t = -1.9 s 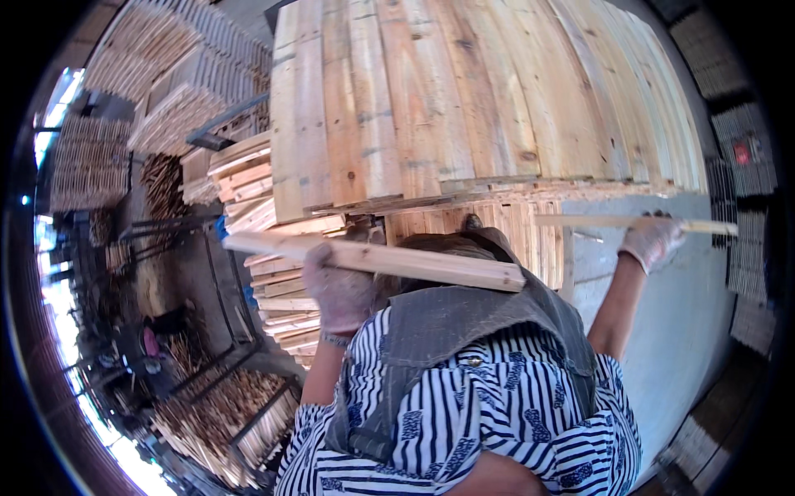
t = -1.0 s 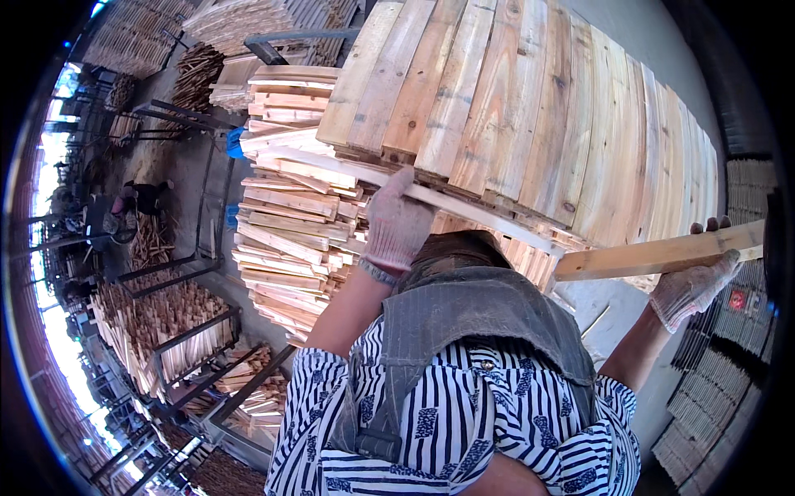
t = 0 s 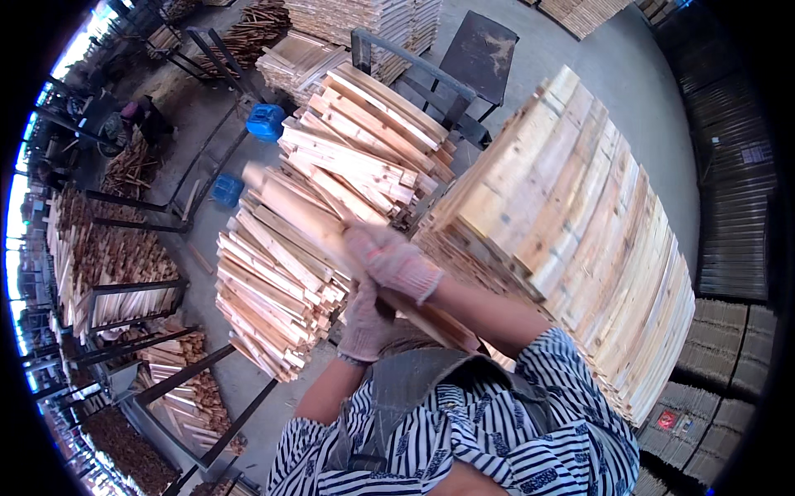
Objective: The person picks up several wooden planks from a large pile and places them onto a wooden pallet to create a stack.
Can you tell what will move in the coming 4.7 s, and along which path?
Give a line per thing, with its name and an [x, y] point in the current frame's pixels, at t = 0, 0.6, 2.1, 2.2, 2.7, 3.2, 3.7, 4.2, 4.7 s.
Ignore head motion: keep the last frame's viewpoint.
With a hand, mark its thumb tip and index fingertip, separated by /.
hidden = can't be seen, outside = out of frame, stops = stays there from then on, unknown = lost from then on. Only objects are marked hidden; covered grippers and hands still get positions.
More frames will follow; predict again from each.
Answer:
pale wooden plank: [366, 279] [317, 345] hidden hidden [698, 77] [604, 156] [611, 156] [606, 151] [596, 140]
tan wooden plank: [348, 248] [319, 342] hidden hidden [731, 134] [612, 167] [617, 168] [615, 164] [605, 155]
pair of pale wooden planks: [354, 167] [338, 156] [619, 46] [651, 79] [734, 205] [641, 310] [659, 311] [667, 291] [672, 280]
left hand: [378, 282]/[379, 262] [299, 337]/[320, 337] [600, 135]/[622, 64] [637, 152]/[643, 94] [745, 158]/[735, 111] [617, 179]/[631, 159] [614, 169]/[621, 158] [613, 174]/[623, 157] [601, 161]/[611, 146]
right hand: [351, 237]/[347, 227] [370, 181]/[375, 153] [615, 255]/[644, 183] [641, 254]/[671, 190] [706, 267]/[726, 230] [634, 339]/[651, 312] [654, 329]/[665, 303] [666, 302]/[669, 274] [677, 267]/[671, 272]

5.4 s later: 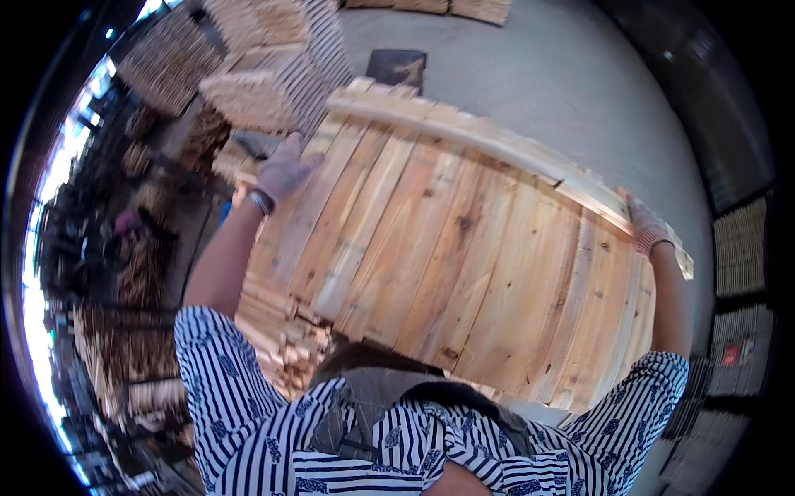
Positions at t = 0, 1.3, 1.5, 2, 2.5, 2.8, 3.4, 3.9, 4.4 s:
bunch of light wooden planks: hidden hidden hidden [250, 329] [250, 329] [250, 329] [255, 322] [244, 325] [245, 346]
left hand: [321, 164]/[307, 144] [315, 183]/[302, 190] [318, 189]/[310, 197] [282, 217]/[290, 197] [288, 361]/[291, 359] [267, 344]/[262, 350] [272, 327]/[264, 339] [255, 341]/[259, 342] [267, 372]/[275, 371]
right hand: [636, 225]/[631, 194] [645, 230]/[647, 191] [647, 235]/[649, 195] [269, 192]/[239, 154] [260, 316]/[273, 318] [318, 321]/[331, 327] [288, 342]/[306, 335] [257, 338]/[277, 334] [260, 365]/[279, 358]

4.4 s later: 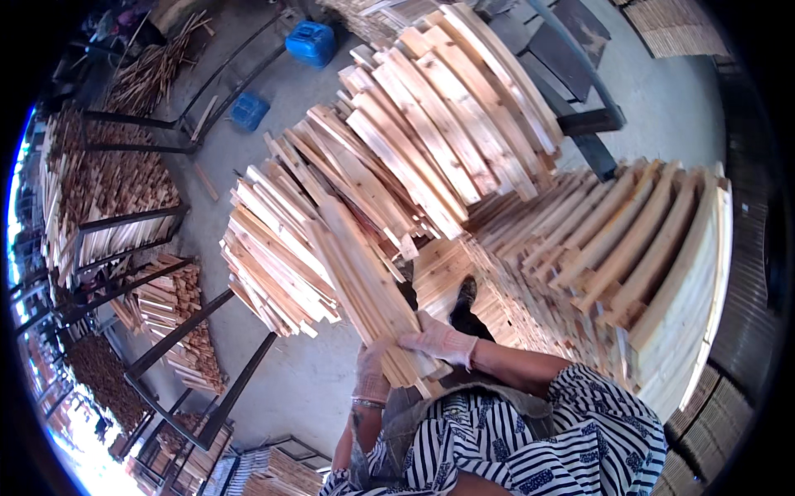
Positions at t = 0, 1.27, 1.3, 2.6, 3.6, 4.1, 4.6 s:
bunch of light wooden planks: [370, 298] [759, 331] hidden [644, 356] [634, 347] [654, 383] [661, 384]
small bunch of pale planks: hidden hidden hidden [662, 397] [629, 418] [653, 458] [653, 458]
thin pale wooden plank: hidden hidden hidden hidden [635, 415] [696, 424] [488, 354]
left hand: [380, 335]/[383, 328] [717, 354]/[736, 339] [719, 357]/[741, 350] [640, 355]/[653, 344] [623, 358]/[653, 343] [639, 396]/[674, 364] [519, 390]/[517, 371]
right hand: [396, 339]/[407, 322] [712, 405]/[741, 371] [714, 405]/[741, 369] [652, 407]/[674, 386] [629, 426]/[642, 412] [667, 445]/[692, 412] [480, 400]/[468, 323]

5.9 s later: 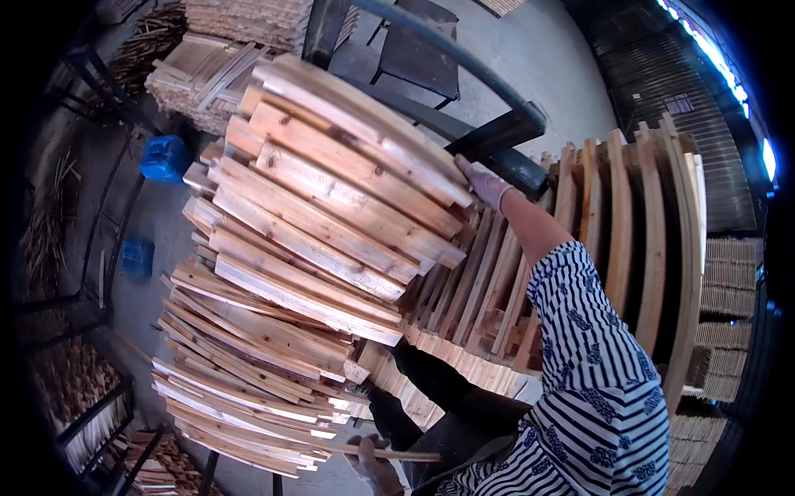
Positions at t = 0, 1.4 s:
bunch of knotty wooden planks: [354, 155] [314, 249]
left hand: [360, 438]/[355, 434] [319, 280]/[293, 264]
right hand: [458, 160]/[460, 181] [311, 254]/[331, 226]

